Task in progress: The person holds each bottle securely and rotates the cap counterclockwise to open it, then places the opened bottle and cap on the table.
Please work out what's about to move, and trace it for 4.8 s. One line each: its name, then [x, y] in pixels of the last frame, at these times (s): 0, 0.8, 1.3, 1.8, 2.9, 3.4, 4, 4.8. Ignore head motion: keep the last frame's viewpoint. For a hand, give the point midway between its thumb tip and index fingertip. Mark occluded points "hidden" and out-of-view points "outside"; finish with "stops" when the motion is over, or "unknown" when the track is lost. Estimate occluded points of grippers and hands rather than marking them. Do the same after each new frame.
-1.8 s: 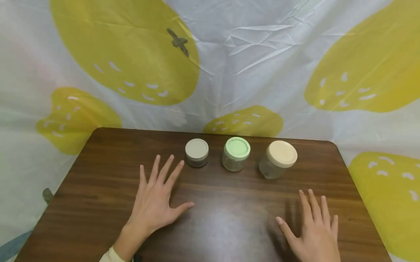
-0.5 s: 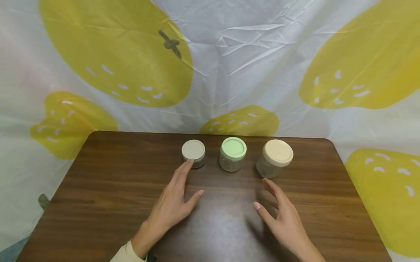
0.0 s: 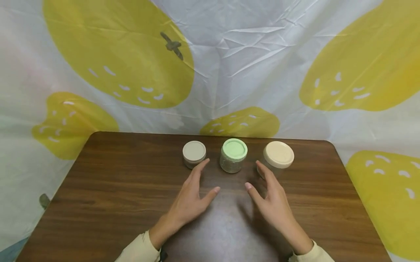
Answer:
green jar lid: [234, 149] [234, 149] [234, 149] [234, 149] [234, 152] [237, 156] [241, 164] [240, 198]
medium clear glass jar: [232, 163] [232, 163] [232, 163] [233, 164] [233, 165] [232, 170] [231, 177] [227, 207]
left hand: [215, 171] [223, 160] [226, 155] [227, 154] [230, 155] [231, 158] [236, 165] [236, 195]
right hand: [252, 170] [246, 158] [242, 154] [241, 152] [238, 152] [239, 157] [244, 165] [242, 197]

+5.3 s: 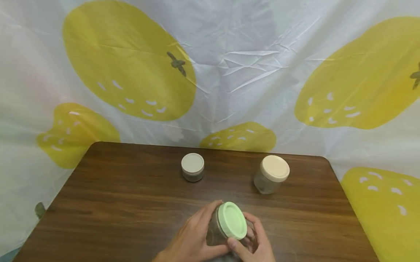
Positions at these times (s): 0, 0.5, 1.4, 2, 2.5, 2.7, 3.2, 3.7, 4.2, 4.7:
green jar lid: [233, 221] [230, 226] [232, 226] [232, 227] [232, 230] [232, 231] [234, 234] [232, 238] [232, 233] [231, 230]
medium clear glass jar: [219, 228] [216, 233] [218, 232] [218, 233] [217, 235] [217, 235] [217, 236] [215, 240] [216, 236] [216, 233]
left hand: [229, 216] [228, 223] [229, 226] [229, 227] [229, 229] [228, 229] [230, 231] [229, 232] [228, 232] [227, 229]
right hand: [236, 219] [232, 224] [229, 218] [228, 221] [227, 225] [227, 225] [228, 227] [227, 234] [235, 218] [235, 227]

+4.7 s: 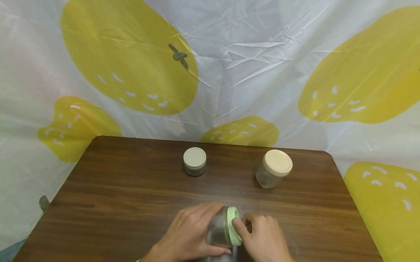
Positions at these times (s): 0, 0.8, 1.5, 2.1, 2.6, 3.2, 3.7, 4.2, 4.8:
right hand: [237, 221] [231, 218] [228, 218] [230, 219] [233, 214] [239, 221] [236, 218] stops

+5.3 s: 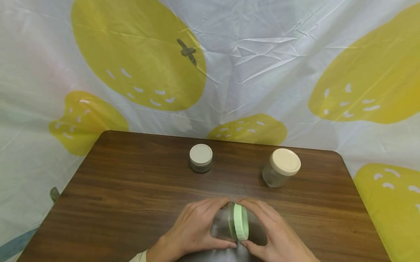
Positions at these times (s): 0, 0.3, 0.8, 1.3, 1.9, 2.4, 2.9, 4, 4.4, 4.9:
green jar lid: [241, 222] [242, 221] [241, 220] [243, 218] [243, 215] [241, 204] [246, 198] [248, 190] [246, 192] [244, 196]
medium clear glass jar: [223, 222] [224, 221] [223, 220] [222, 219] [218, 213] [217, 206] [217, 195] [229, 174] [232, 168] [235, 165]
left hand: [234, 218] [233, 217] [232, 215] [229, 214] [222, 209] [221, 202] [220, 193] [231, 172] [235, 167] [237, 164]
right hand: [240, 216] [240, 216] [239, 214] [243, 213] [242, 210] [241, 201] [248, 195] [248, 188] [246, 190] [246, 194]

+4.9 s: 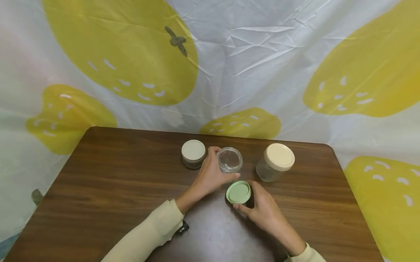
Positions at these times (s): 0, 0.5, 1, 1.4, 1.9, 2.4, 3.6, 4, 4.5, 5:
green jar lid: [239, 193] [239, 197] [235, 195] [233, 192] [230, 192] [226, 190] stops
left hand: [231, 160] [231, 157] [230, 158] [229, 158] [229, 158] [229, 154] [194, 150] [193, 151] [193, 152] [191, 154]
right hand: [240, 190] [240, 195] [239, 193] [239, 191] [238, 191] [236, 189] [220, 184] [203, 167] [201, 152] [200, 148]

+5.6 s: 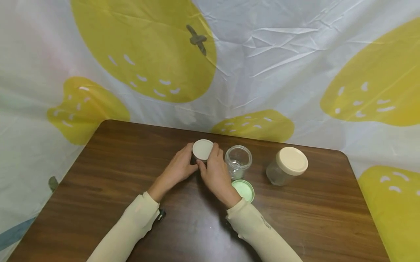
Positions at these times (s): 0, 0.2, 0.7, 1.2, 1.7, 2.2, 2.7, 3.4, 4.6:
small glass jar: [201, 160] [199, 159] [204, 163] [212, 181] [222, 208] [221, 225] [220, 225] [222, 218] [223, 214]
white jar lid: [203, 149] [202, 149] [213, 152] [227, 174] [238, 206] [237, 224] [235, 223] [235, 216] [237, 210]
left hand: [202, 153] [201, 153] [208, 154] [221, 173] [233, 201] [233, 217] [233, 217] [232, 212] [233, 208]
right hand: [209, 150] [208, 150] [216, 155] [228, 175] [236, 201] [233, 216] [233, 213] [234, 205] [240, 199]

